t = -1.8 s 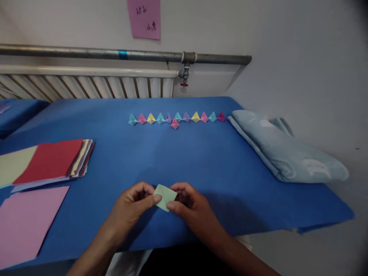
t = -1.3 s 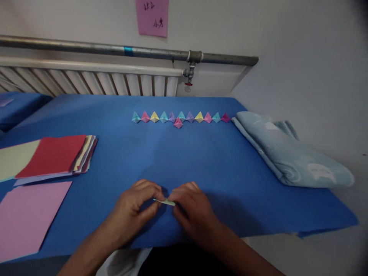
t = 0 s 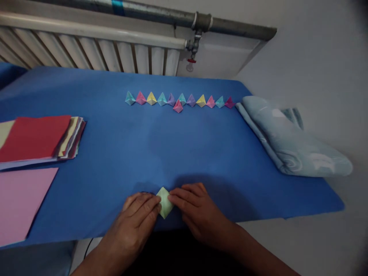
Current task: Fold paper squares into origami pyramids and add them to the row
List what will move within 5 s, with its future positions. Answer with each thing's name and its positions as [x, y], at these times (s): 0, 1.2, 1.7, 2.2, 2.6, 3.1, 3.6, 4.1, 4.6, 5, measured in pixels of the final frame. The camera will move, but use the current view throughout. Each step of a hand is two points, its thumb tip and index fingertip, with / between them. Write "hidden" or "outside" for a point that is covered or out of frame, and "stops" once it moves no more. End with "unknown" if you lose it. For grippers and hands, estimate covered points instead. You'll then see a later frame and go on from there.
light green origami paper: [164, 202] [165, 203] [165, 202] [165, 202] [165, 202] [166, 200] [166, 196] stops
left hand: [152, 214]/[163, 207] [154, 213]/[166, 209] [154, 212]/[166, 209] [155, 212]/[167, 207] [157, 211]/[167, 205] [157, 207]/[169, 201] [158, 202]/[168, 200] [157, 198]/[161, 197] [157, 193]/[157, 198] [157, 195]/[156, 196]
right hand: [185, 208]/[168, 199] [169, 191]/[164, 189] [169, 189]/[164, 186] [176, 211]/[167, 204] [174, 208]/[168, 204] [176, 204]/[169, 205] [177, 200]/[171, 202] [175, 197]/[174, 203] [174, 196]/[172, 201] [173, 195]/[173, 200]

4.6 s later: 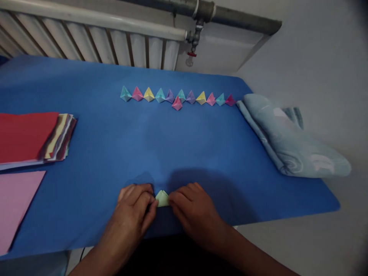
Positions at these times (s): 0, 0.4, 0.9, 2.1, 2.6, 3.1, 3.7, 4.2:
light green origami paper: [162, 199] [162, 199] [165, 200] [157, 206] [154, 240] [161, 263] [159, 263] outside
left hand: [155, 198]/[155, 203] [155, 200]/[153, 201] [152, 213]/[168, 207] [137, 225]/[153, 212] [141, 275]/[146, 266] outside/[163, 252] outside/[164, 256] outside
right hand: [173, 200]/[171, 205] [172, 199]/[172, 204] [170, 200]/[169, 200] [163, 212]/[156, 208] [168, 245]/[160, 241] [174, 273]/[160, 268] outside outside

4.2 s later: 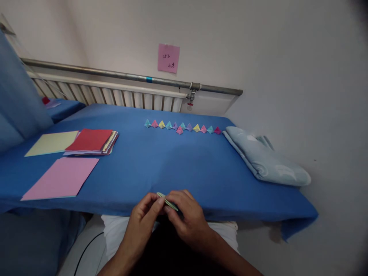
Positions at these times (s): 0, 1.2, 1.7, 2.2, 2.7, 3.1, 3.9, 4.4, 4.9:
light green origami paper: [166, 200] [164, 188] [166, 177] [165, 177] [167, 174] [171, 177] stops
left hand: [164, 197]/[165, 206] [165, 190]/[164, 196] [165, 178]/[165, 180] [164, 178]/[164, 178] [165, 172]/[164, 175] [166, 184]/[174, 182] [164, 186]/[174, 184] [170, 181]/[173, 179] [168, 181]/[171, 179]
right hand: [169, 208]/[163, 203] [169, 192]/[163, 195] [171, 180]/[165, 179] [173, 176]/[166, 176] [172, 174]/[168, 176] [173, 180]/[169, 181] [177, 191]/[171, 178] [176, 181]/[171, 176] [177, 177]/[173, 177]

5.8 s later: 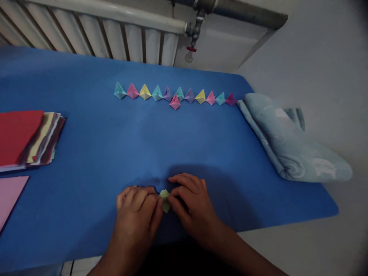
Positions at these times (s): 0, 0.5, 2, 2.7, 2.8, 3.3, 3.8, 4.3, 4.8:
light green origami paper: [165, 200] [164, 201] [167, 203] [168, 206] [168, 205] [170, 205] [165, 208] [162, 205] [161, 202]
left hand: [159, 199]/[162, 201] [159, 198]/[158, 201] [158, 193]/[173, 192] [166, 209]/[155, 202] [166, 208]/[154, 202] [162, 204]/[169, 202] [156, 214]/[164, 208] [151, 215]/[159, 209] [155, 212]/[160, 207]
right hand: [171, 194]/[170, 199] [170, 193]/[171, 198] [180, 195]/[183, 191] [174, 216]/[178, 193] [172, 214]/[176, 192] [179, 208]/[168, 207] [175, 209]/[168, 210] [170, 207]/[167, 208] [169, 202]/[167, 207]

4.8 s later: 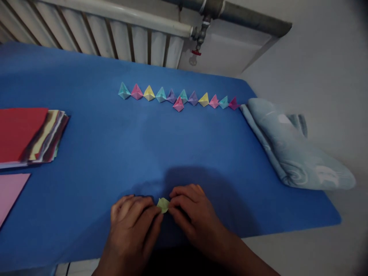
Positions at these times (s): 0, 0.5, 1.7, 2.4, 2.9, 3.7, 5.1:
light green origami paper: [163, 205] [163, 204] [163, 205] [164, 207] [166, 206] [159, 244] outside
left hand: [156, 215]/[162, 210] [157, 208]/[157, 210] [157, 205]/[151, 208] [156, 206]/[164, 200] [157, 222]/[165, 203] [148, 261]/[157, 245] outside
right hand: [171, 204]/[170, 210] [173, 201]/[172, 208] [169, 203]/[173, 207] [171, 202]/[175, 208] [173, 202]/[176, 207] [161, 246]/[160, 242] outside

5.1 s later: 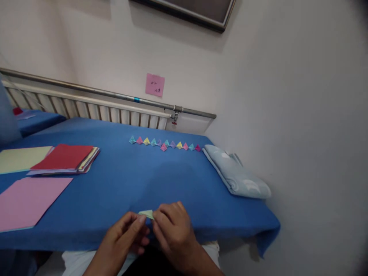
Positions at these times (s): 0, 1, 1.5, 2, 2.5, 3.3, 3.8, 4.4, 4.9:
light green origami paper: [147, 215] [148, 225] [148, 227] [148, 226] [147, 223] [148, 230] [147, 229] [146, 209] [151, 197]
left hand: [146, 215]/[147, 226] [149, 226]/[153, 227] [152, 226]/[151, 231] [148, 229]/[145, 218] [147, 228]/[150, 230] [145, 226]/[146, 232] [142, 221]/[143, 227] [141, 202]/[141, 210] [147, 191]/[146, 198]
right hand: [159, 219]/[154, 222] [153, 235]/[149, 226] [153, 234]/[149, 229] [155, 226]/[149, 227] [153, 230]/[146, 230] [153, 228]/[149, 234] [155, 225]/[151, 229] [155, 211]/[152, 207] [158, 201]/[155, 203]

